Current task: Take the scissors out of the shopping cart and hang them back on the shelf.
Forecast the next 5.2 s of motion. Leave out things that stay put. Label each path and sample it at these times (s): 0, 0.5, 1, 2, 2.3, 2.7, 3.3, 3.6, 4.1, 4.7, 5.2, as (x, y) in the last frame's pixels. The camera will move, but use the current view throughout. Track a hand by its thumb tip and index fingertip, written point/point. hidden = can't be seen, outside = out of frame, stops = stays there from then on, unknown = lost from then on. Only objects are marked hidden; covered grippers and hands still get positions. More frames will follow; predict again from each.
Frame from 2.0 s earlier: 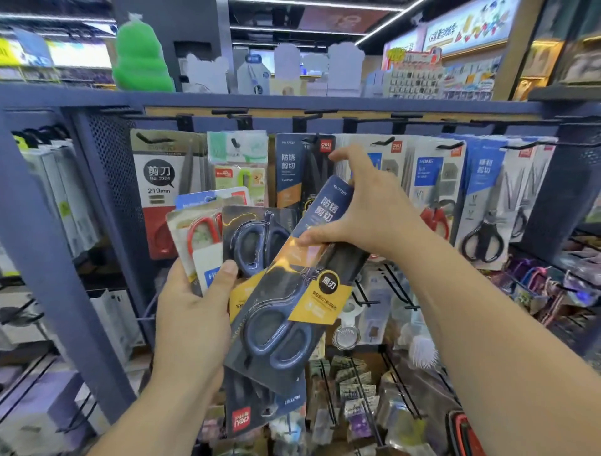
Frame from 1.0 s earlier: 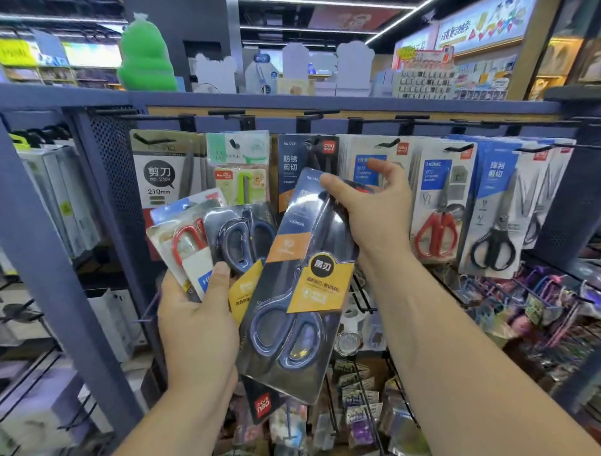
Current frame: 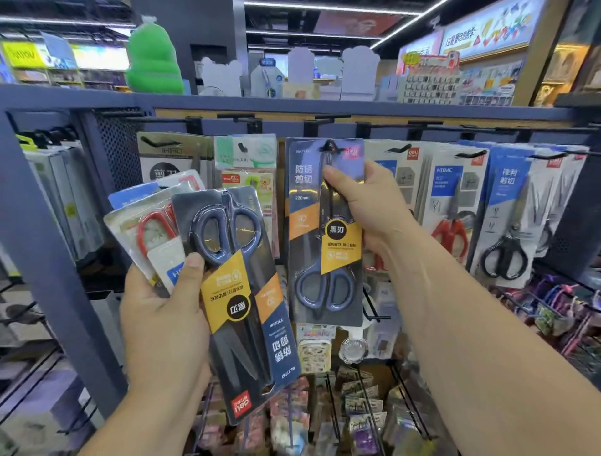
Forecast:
blue scissors in dark pack: (326, 232) (312, 211) (304, 194) (304, 194) (304, 194) (304, 194) hidden hidden hidden hidden hidden
blue scissors in dark pack: (239, 299) (242, 300) (269, 288) (277, 295) (296, 309) (337, 244) (328, 229) (316, 216) (314, 191) stops
red scissors in white pack: (170, 265) (169, 257) (203, 259) (208, 379) (207, 367) (225, 320) (246, 305) (249, 302) (239, 312) (299, 288) (423, 325)
red scissors in white pack: (148, 230) (150, 225) (186, 224) (226, 244) (203, 231) (197, 215) (213, 209) (222, 206) (216, 213) (245, 284) (330, 303)
navy scissors in blue-white pack: (146, 192) (156, 185) (188, 183) (230, 208) (200, 200) (190, 182) (206, 176) (216, 175) (209, 184) (225, 204) (310, 217)
left hand: (186, 252)/(181, 245) (191, 251)/(187, 240) (224, 244)/(219, 231) (224, 281)/(227, 270) (206, 264)/(208, 249) (203, 250)/(204, 237) (221, 246)/(221, 227) (230, 245)/(236, 232) (233, 249)/(233, 231) (246, 268)/(249, 246) (323, 281)/(326, 268)
right hand: (325, 171)/(326, 169) (315, 170)/(338, 165) (290, 258)/(289, 263) (285, 310)/(274, 214) (306, 317)/(319, 268) (338, 233)/(345, 226) (327, 207)/(339, 223) (318, 203)/(329, 215) (245, 291)/(270, 245) (301, 269)/(308, 257) (411, 311)/(421, 288)

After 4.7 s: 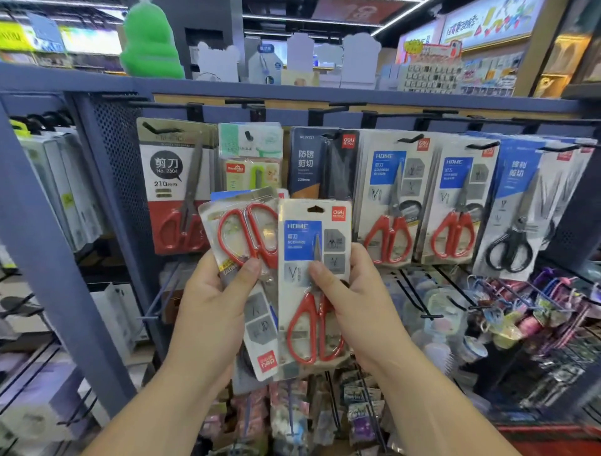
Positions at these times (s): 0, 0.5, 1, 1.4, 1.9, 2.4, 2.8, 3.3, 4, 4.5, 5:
red scissors in white pack: (315, 282) (438, 320) (544, 299) (566, 238) (537, 211) (498, 202) outside outside outside hidden hidden
red scissors in white pack: (255, 277) (341, 297) (439, 296) (449, 283) (438, 271) (434, 272) (460, 281) (491, 263) (470, 278) (489, 214) (506, 157)
navy scissors in blue-white pack: (235, 195) (321, 210) (403, 240) (412, 231) (400, 221) (393, 227) (417, 245) (442, 288) (434, 281) (435, 267) (486, 254)
left hand: (257, 261)/(259, 238) (334, 275)/(337, 262) (432, 272)/(428, 249) (448, 260)/(429, 235) (434, 250)/(416, 227) (429, 252)/(410, 231) (457, 265)/(432, 241) (459, 287)/(436, 252) (431, 249)/(428, 235) (424, 234)/(429, 220) (475, 214)/(464, 212)
right hand: (312, 263)/(318, 250) (422, 306)/(432, 283) (508, 292)/(506, 268) (511, 238)/(510, 218) (486, 195)/(484, 187) (463, 199)/(469, 197) (471, 251)/(474, 211) (500, 241)/(524, 218) (494, 283)/(500, 277) (508, 218)/(497, 223) (489, 247)/(506, 226)

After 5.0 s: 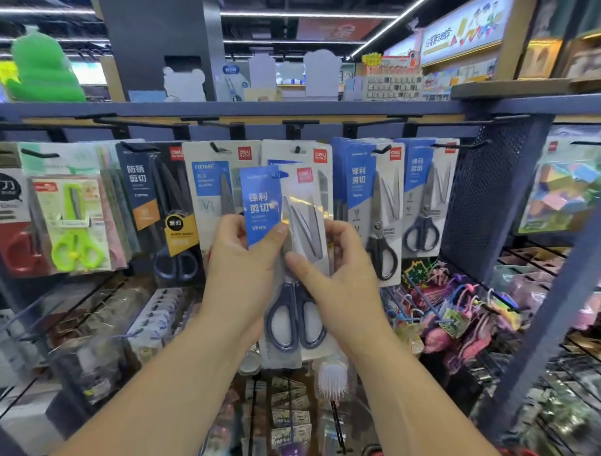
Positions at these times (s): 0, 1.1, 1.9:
red scissors in white pack: (300, 160) (289, 218) (302, 212)
navy scissors in blue-white pack: (289, 263) (354, 265) (473, 225)
left hand: (278, 221)/(266, 219) (273, 216)/(285, 226) (283, 234)/(301, 243)
right hand: (290, 255)/(308, 233) (372, 246)/(363, 234) (489, 208)/(481, 205)

